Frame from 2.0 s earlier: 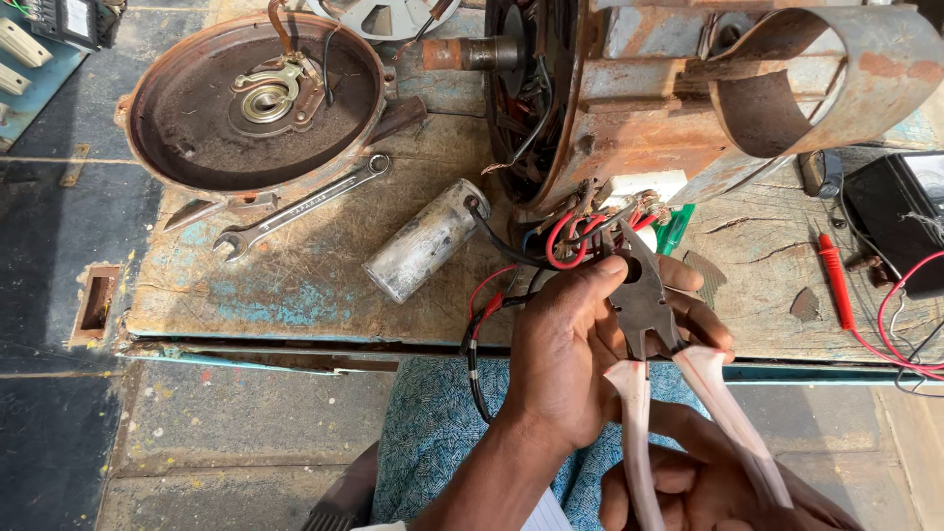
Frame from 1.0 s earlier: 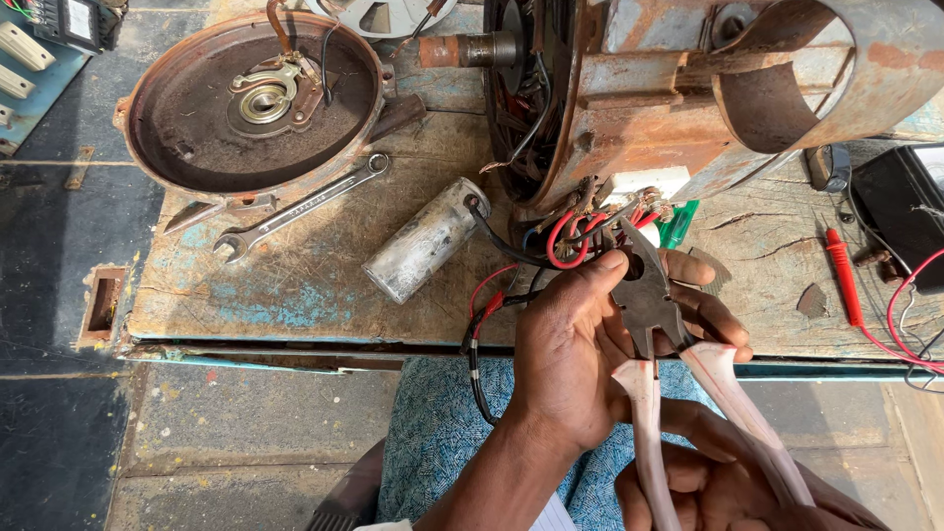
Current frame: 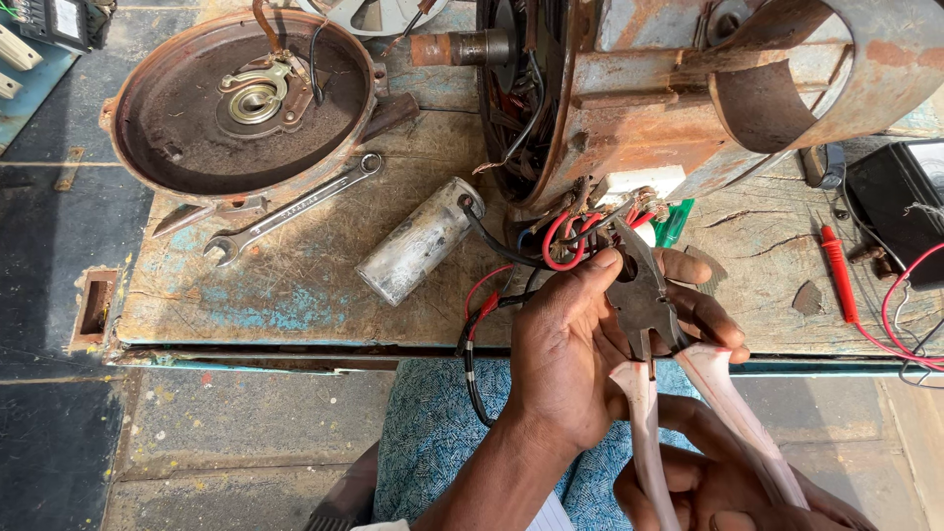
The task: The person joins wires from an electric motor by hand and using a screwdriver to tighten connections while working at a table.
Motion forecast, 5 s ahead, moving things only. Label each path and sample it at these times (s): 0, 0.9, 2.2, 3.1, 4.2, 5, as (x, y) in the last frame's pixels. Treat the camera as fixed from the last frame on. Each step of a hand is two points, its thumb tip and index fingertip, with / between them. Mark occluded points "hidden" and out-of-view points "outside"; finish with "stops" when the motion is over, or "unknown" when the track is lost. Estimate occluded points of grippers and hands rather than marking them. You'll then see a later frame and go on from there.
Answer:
pink-handled pliers: (658, 347) (658, 347) (657, 346) (653, 345) (695, 335) (710, 340)
left hand: (598, 255)/(690, 281) (600, 255)/(688, 292) (602, 255)/(692, 294) (603, 248)/(691, 292) (649, 258)/(726, 287) (653, 256)/(735, 287)
right hand: (767, 495)/(636, 409) (770, 485)/(646, 414) (729, 446)/(633, 422) (727, 426)/(630, 421) (752, 392)/(670, 406) outside/(653, 400)

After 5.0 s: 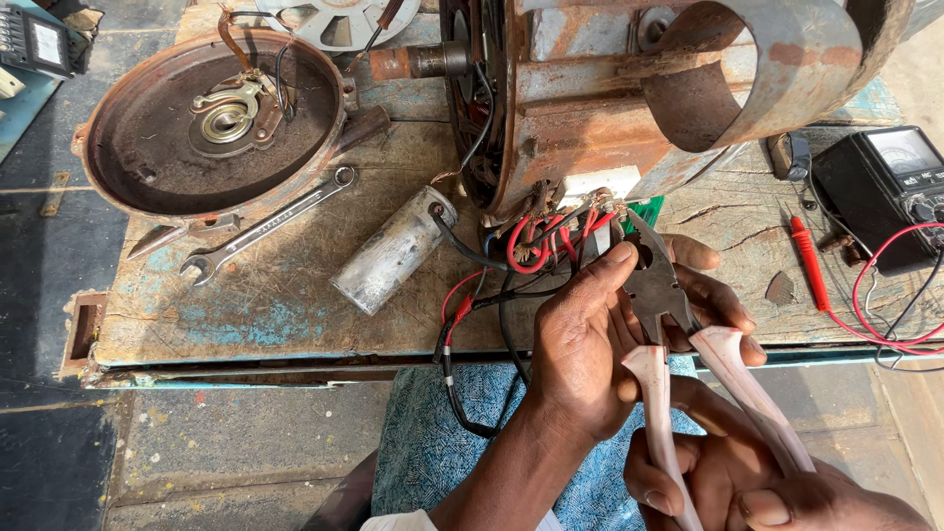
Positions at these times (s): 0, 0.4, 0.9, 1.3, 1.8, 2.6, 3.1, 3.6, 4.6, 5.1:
pink-handled pliers: (673, 333) (711, 337) (754, 251) (740, 278) stops
black taped wire bundle: (453, 398) (453, 398) (528, 365) (518, 321) (588, 380) (519, 379) (452, 407) (451, 395) (437, 393) (436, 410)
small round metal capacitor: hidden (578, 395) (578, 395) (578, 395) (578, 395) (563, 413) (535, 461) (514, 460) (528, 462) (528, 462)
left hand: (616, 255)/(693, 281) (576, 287)/(641, 291) (514, 327)/(522, 313) (547, 373)/(530, 353) (543, 328)/(561, 295) (487, 299)/(509, 267) (429, 307)/(455, 285) (441, 339)/(439, 306) (378, 337)/(430, 301) (385, 339)/(416, 313)
right hand: (751, 514)/(628, 395) (769, 492)/(678, 378) (729, 327)/(807, 274) (677, 371)/(698, 324) (600, 370)/(615, 352) (575, 374)/(599, 365) (555, 410)/(579, 385) (483, 342)/(471, 334) (542, 321)/(523, 333) (533, 366)/(518, 363)

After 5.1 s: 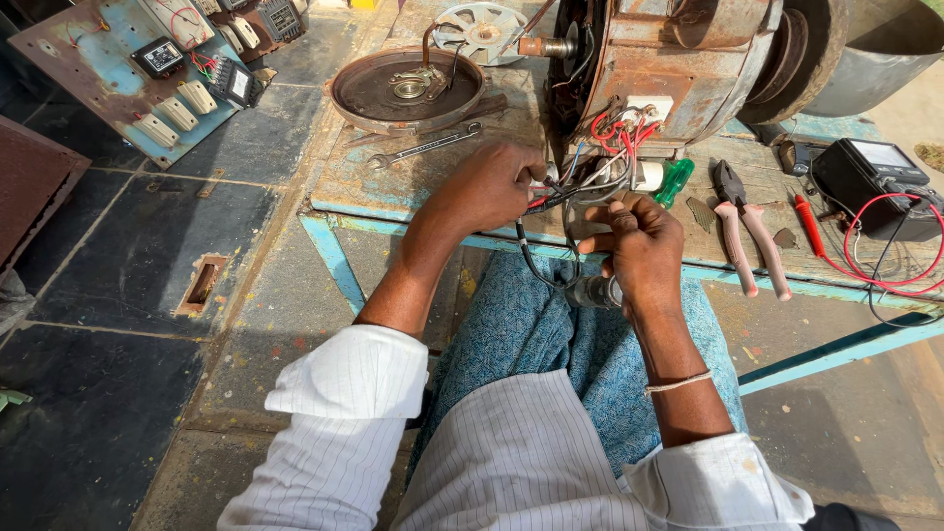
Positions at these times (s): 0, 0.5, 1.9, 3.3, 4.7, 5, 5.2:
black taped wire bundle: (561, 196) (551, 181) (583, 226) (631, 244) (661, 246) stops
left hand: (518, 189)/(537, 178) (507, 190)/(517, 179) (556, 232)/(554, 224) (605, 220)/(645, 201) (654, 254)/(656, 237) stops
right hand: (612, 204)/(601, 209) (650, 216)/(652, 207) (615, 195)/(610, 213) (630, 288)/(620, 248) (666, 278)/(687, 235) (665, 272)/(678, 250) (685, 264)/(685, 252)

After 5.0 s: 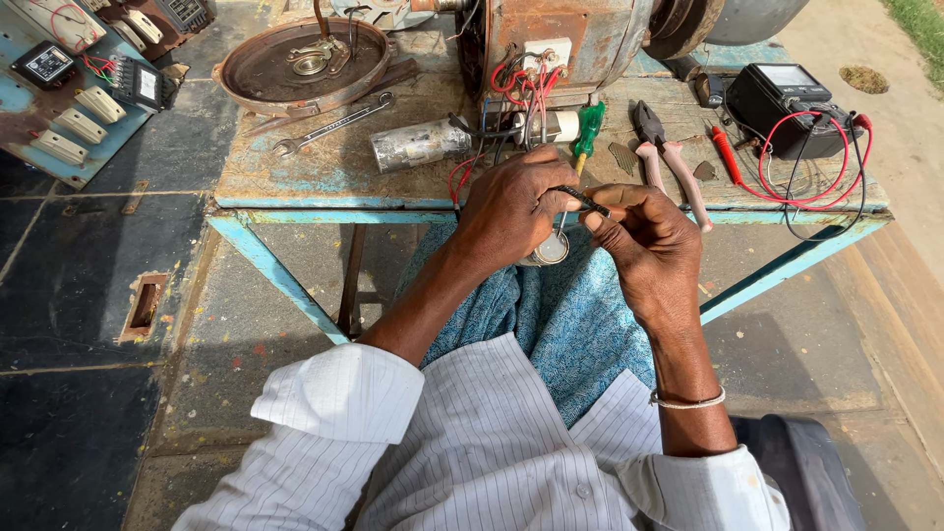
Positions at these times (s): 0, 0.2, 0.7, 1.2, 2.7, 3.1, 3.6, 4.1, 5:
black taped wire bundle: (581, 198) (581, 198) (563, 195) (553, 202) (540, 189) (543, 187) (537, 183) (528, 188) (522, 181)
left hand: (574, 203)/(572, 190) (578, 206)/(575, 192) (522, 160)/(534, 163) (544, 172)/(554, 169) (542, 196)/(552, 187) (545, 201)/(550, 196) (537, 188)/(543, 192) (529, 189)/(525, 200) (521, 182)/(523, 192)
right hand: (586, 223)/(595, 198) (604, 211)/(604, 200) (603, 220)/(602, 204) (551, 225)/(560, 197) (565, 182)/(560, 183) (547, 191)/(547, 177) (551, 176)/(550, 178) (546, 183)/(534, 183) (547, 161)/(525, 178)

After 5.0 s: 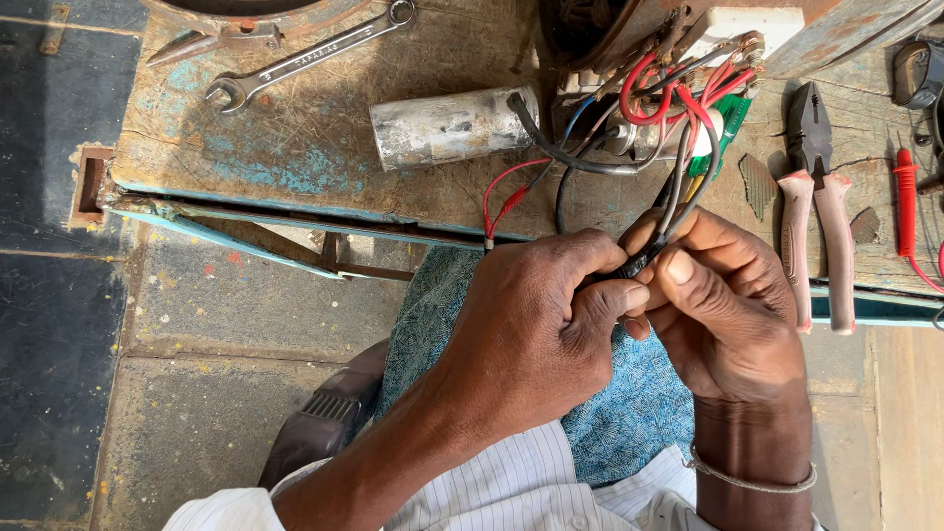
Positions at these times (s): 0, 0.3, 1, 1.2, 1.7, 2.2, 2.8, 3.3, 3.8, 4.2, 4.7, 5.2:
black taped wire bundle: (637, 263) (636, 271) (637, 273) (642, 267) (641, 256) (642, 243) (648, 235) (648, 242) (647, 245) (644, 251) (636, 265) (637, 295)
left hand: (639, 284)/(634, 294) (631, 287)/(628, 296) (636, 298)/(619, 298) (631, 295)/(626, 281) (622, 284)/(601, 290) (636, 264)/(627, 247) (650, 253)/(646, 243) (644, 256)/(638, 247) (645, 253)/(639, 247) (637, 273)/(630, 266) (644, 304)/(640, 280) (615, 355)/(621, 321)
right hand: (704, 241)/(641, 236) (659, 262)/(637, 252) (767, 226)/(707, 240) (701, 245)/(730, 210) (657, 269)/(665, 213) (665, 249)/(669, 206) (697, 261)/(693, 202) (690, 261)/(683, 212) (686, 243)/(697, 208) (734, 255)/(709, 239) (687, 264)/(664, 256) (708, 258)/(675, 257)

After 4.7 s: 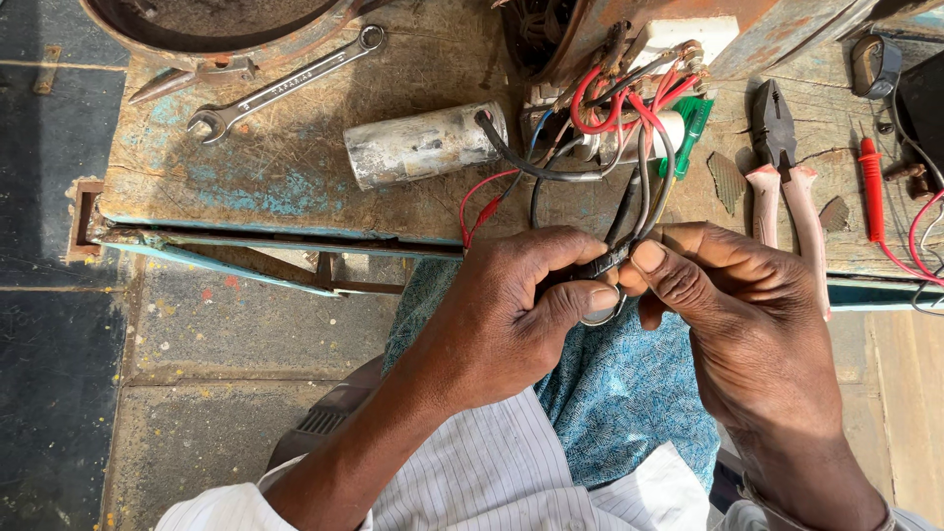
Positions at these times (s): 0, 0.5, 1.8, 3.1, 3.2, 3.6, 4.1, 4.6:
black taped wire bundle: (608, 261) (611, 290) (634, 341) (598, 291) (599, 287) (598, 283) (613, 268) (613, 270)
left hand: (615, 296)/(612, 274) (593, 348)/(598, 316) (595, 398)/(625, 346) (606, 333)/(607, 329) (612, 310)/(609, 310) (611, 310)/(585, 315) (598, 304)/(591, 313) (616, 307)/(598, 328)
right hand: (655, 256)/(636, 251) (675, 249)/(645, 251) (662, 273)/(651, 290) (635, 289)/(614, 261) (636, 289)/(614, 262) (656, 278)/(633, 253) (640, 266)/(631, 253) (635, 258)/(630, 268)

